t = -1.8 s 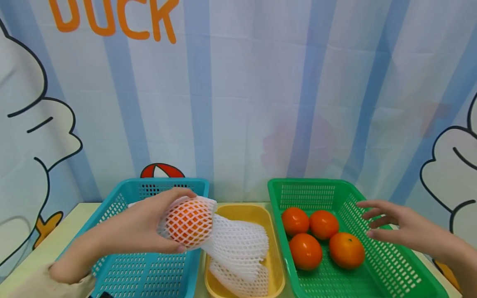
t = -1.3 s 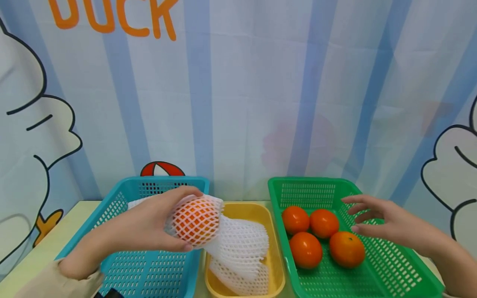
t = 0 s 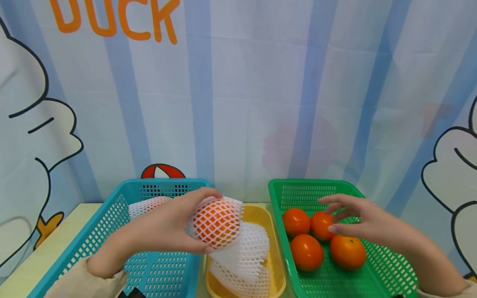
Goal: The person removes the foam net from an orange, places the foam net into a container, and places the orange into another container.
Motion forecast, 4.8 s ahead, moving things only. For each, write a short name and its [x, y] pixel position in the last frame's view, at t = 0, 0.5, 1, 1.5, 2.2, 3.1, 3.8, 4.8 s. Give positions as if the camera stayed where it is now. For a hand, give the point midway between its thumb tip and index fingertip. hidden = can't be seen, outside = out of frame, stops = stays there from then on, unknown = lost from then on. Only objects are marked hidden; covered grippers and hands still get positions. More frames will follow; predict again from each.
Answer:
orange: [216, 223] [224, 222] [233, 225] [242, 226] [247, 228] [261, 221] [268, 225] [296, 218]
white foam net: [218, 222] [225, 221] [233, 224] [243, 225] [248, 227] [256, 221] [253, 224] [247, 272]
left hand: [220, 216] [227, 216] [234, 218] [243, 219] [248, 221] [258, 217] [249, 218] [240, 275]
right hand: [316, 208] [305, 209] [292, 215] [271, 218] [263, 215] [259, 211] [263, 216] [286, 206]

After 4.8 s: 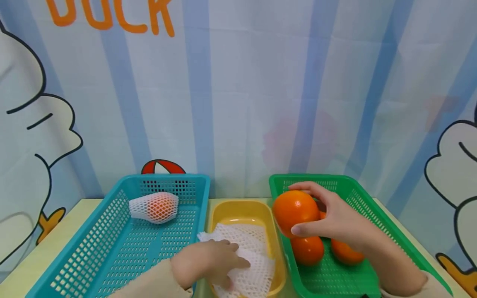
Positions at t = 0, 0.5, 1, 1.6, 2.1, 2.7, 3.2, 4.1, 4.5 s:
orange: [296, 214] [311, 212] [319, 230] [336, 270] [333, 273] [330, 276] stops
white foam net: [247, 267] [259, 252] [253, 263] [245, 253] stops
left hand: [240, 269] [252, 245] [252, 267] [228, 229] [203, 220] [179, 205] [164, 198] [169, 200] [172, 200]
right hand: [286, 201] [302, 199] [307, 221] [320, 260] [318, 261] [337, 238] [372, 226] [385, 233] [386, 233]

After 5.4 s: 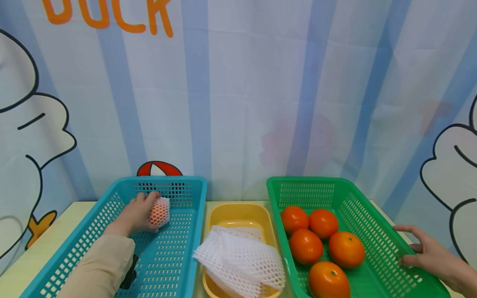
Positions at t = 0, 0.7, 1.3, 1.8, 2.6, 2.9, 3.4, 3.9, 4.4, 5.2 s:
orange: [155, 213] [156, 214] [148, 211] [149, 204] [151, 201] [155, 203] [157, 206] [161, 210] [166, 212] [177, 217]
white foam net: [159, 213] [159, 214] [151, 210] [152, 204] [154, 201] [159, 202] [160, 204] [166, 207] [171, 209] [183, 214]
left hand: [165, 208] [165, 210] [160, 207] [161, 201] [165, 197] [168, 199] [170, 201] [173, 205] [179, 208] [189, 212]
right hand: [384, 237] [384, 237] [384, 237] [383, 236] [384, 236] [384, 237] [384, 237] [382, 236] [384, 230] [373, 218]

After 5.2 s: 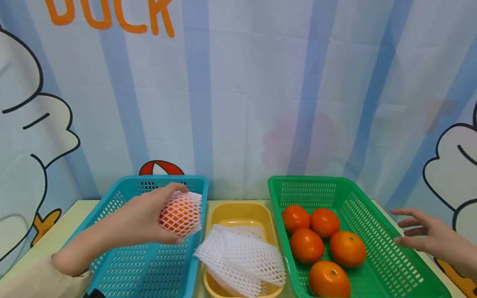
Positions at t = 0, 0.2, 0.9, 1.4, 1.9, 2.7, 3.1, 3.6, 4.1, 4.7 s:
orange: [177, 216] [180, 217] [185, 217] [190, 216] [196, 215] [208, 215] [215, 215] [224, 217] [234, 216] [248, 217]
white foam net: [181, 215] [184, 216] [188, 216] [193, 215] [199, 214] [211, 215] [218, 215] [227, 216] [236, 215] [250, 217]
left hand: [191, 211] [194, 212] [197, 213] [203, 212] [208, 212] [218, 211] [224, 210] [232, 211] [240, 210] [254, 211]
right hand: [375, 218] [375, 214] [362, 205] [352, 200] [343, 195] [331, 194] [325, 193] [316, 193] [306, 195] [293, 196]

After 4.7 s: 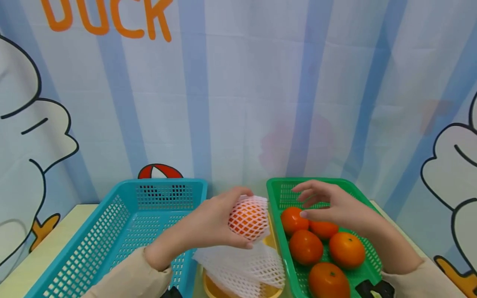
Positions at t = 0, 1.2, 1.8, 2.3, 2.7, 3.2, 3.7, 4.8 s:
orange: [247, 220] [266, 211] [274, 206] [278, 209] [293, 207] [305, 199] [312, 197] [339, 201]
white foam net: [249, 219] [269, 210] [274, 204] [270, 208] [261, 206] [255, 229] [252, 225] [246, 224]
left hand: [252, 214] [270, 206] [276, 201] [265, 202] [253, 197] [250, 218] [249, 216] [207, 224]
right hand: [291, 198] [275, 196] [272, 197] [277, 201] [283, 194] [297, 188] [304, 185] [326, 191]

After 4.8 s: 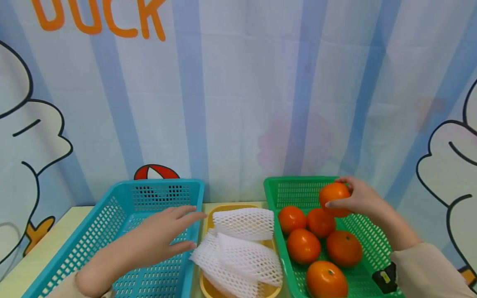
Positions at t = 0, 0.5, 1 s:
orange: [335, 199] [347, 214] hidden
left hand: [204, 225] [176, 247] [172, 251]
right hand: [322, 189] [331, 202] unknown

